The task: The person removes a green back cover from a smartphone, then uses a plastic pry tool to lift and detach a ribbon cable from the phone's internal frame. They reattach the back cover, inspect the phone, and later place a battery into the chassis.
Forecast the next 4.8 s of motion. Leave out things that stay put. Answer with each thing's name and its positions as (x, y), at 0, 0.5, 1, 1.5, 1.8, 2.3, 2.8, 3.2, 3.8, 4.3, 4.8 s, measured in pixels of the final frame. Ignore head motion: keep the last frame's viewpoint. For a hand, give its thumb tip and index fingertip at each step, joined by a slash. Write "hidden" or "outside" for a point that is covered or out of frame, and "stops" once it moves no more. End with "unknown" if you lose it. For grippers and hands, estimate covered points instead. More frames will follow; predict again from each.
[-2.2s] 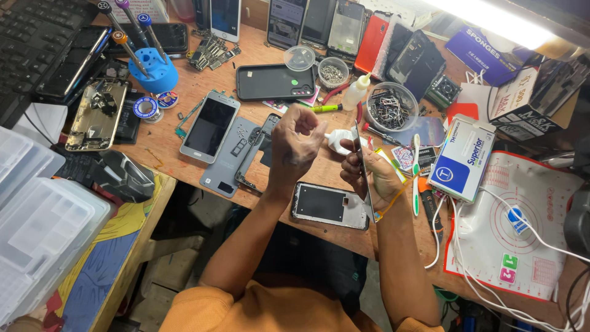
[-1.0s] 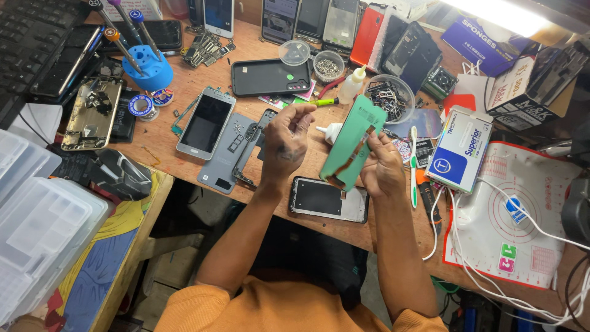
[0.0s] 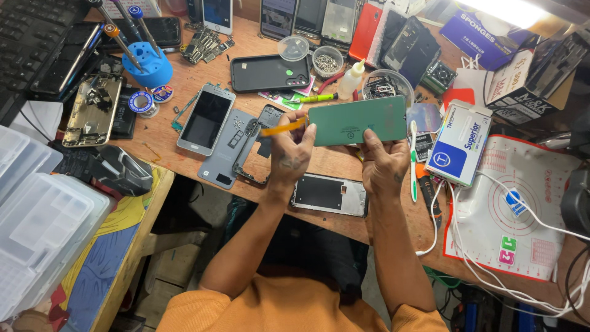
green-backed phone display with orange ribbon cable: (357, 121) (350, 122) (342, 125) (321, 116) (305, 112) (293, 123) (292, 152) (294, 174) (330, 206) stops
black and silver phone chassis: (330, 195) (330, 195) (330, 195) (330, 195) (330, 194) (327, 167) (333, 143) (328, 145) stops
left hand: (315, 124)/(310, 114) (306, 126)/(305, 122) (306, 124)/(303, 114) (282, 112)/(277, 102) (264, 110)/(258, 99) (251, 122)/(245, 111) (252, 146)/(247, 134) (257, 165)/(254, 153) (307, 192)/(304, 182) (310, 193)/(298, 170) (301, 186)/(295, 180)
right hand: (369, 132)/(378, 122) (364, 135)/(374, 120) (358, 139)/(369, 120) (344, 202)/(362, 140) (337, 220)/(334, 167) (328, 189)/(340, 142) (326, 172)/(344, 128) (345, 163)/(357, 129) (327, 229)/(339, 188) (332, 226)/(343, 184) (328, 226)/(344, 184)

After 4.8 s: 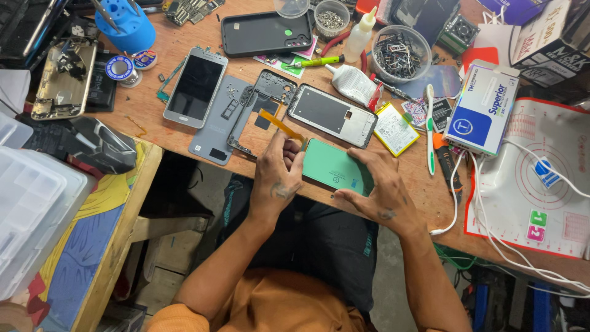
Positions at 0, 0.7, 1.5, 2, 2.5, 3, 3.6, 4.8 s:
left hand: (304, 153)/(297, 148) (301, 153)/(293, 130) stops
right hand: (335, 197)/(352, 150) (316, 146)/(306, 107) (312, 138)/(296, 108) (307, 142)/(296, 109) (310, 144)/(295, 109) stops

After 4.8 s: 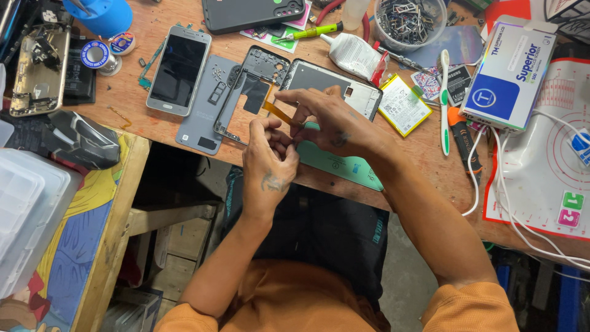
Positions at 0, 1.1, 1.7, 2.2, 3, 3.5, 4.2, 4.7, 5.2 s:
left hand: (295, 145)/(280, 123) (293, 147)/(281, 124) (295, 146)/(280, 124) (299, 144)/(280, 120) (300, 140)/(279, 123) (299, 142)/(280, 123) (303, 145)/(280, 123) (284, 142)/(277, 127) (270, 149)/(271, 133)
right hand: (298, 136)/(277, 96) (302, 136)/(280, 93) (298, 136)/(278, 93) (300, 130)/(279, 91) (305, 144)/(289, 119) (317, 111)/(312, 88) (323, 102)/(319, 86) (337, 193)/(344, 136) (337, 186)/(352, 134)

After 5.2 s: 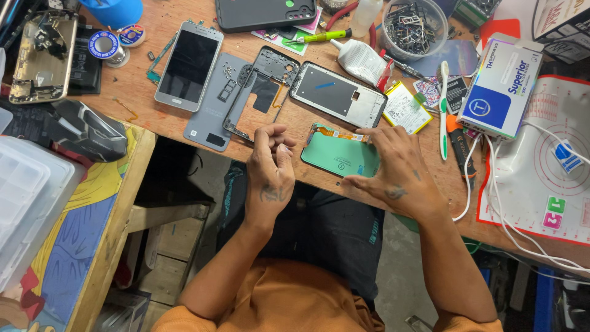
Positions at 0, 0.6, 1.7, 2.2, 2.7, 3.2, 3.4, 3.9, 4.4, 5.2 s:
left hand: (283, 145)/(284, 130) (291, 146)/(294, 126) (301, 146)/(314, 146) (302, 147)/(314, 147) (304, 151)/(313, 150) (306, 152)/(313, 151) (306, 152)/(314, 151) (308, 153)/(316, 152) (308, 152)/(315, 154) (307, 149)/(315, 148)
right hand: (345, 184)/(362, 135) (350, 184)/(356, 126) (345, 185)/(352, 133) (342, 186)/(349, 132) (346, 186)/(351, 133) (346, 188)/(351, 135) (346, 187)/(351, 135) (344, 188)/(349, 136) (345, 187)/(351, 132) (330, 177)/(332, 126)

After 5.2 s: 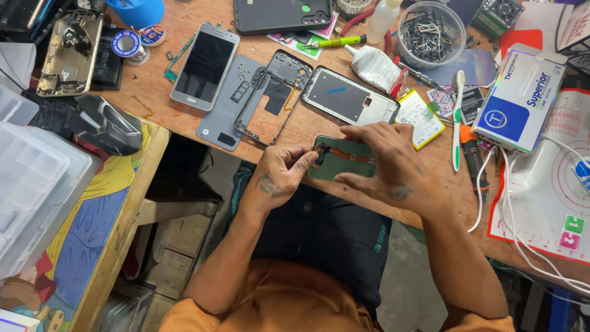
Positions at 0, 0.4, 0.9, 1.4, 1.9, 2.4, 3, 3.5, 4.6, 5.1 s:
right hand: (338, 183)/(343, 133) (327, 154)/(325, 138) (327, 155)/(326, 140) (328, 155)/(327, 138) (326, 155)/(324, 139) (326, 154)/(324, 137) (329, 153)/(327, 139) (330, 151)/(328, 137) (330, 152)/(327, 136) (340, 138)/(339, 126)

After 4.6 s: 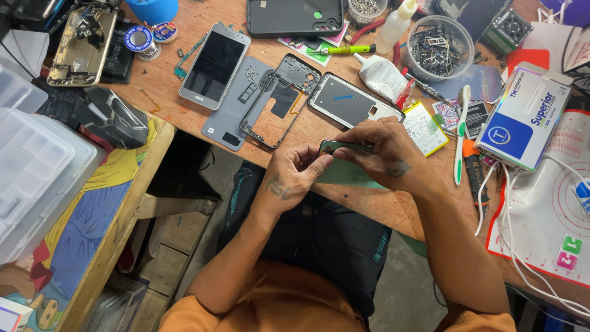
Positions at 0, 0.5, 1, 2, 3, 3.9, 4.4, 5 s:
small blue film strip: (343, 98) (343, 98) (343, 98) (343, 98) hidden hidden hidden (376, 91)
right hand: (337, 156)/(335, 141) (348, 143)/(347, 131) (351, 102)/(342, 91) (348, 89)/(344, 83) (346, 90)/(340, 81) (354, 88)/(350, 79) (351, 85)/(353, 84) (393, 98)/(380, 92)

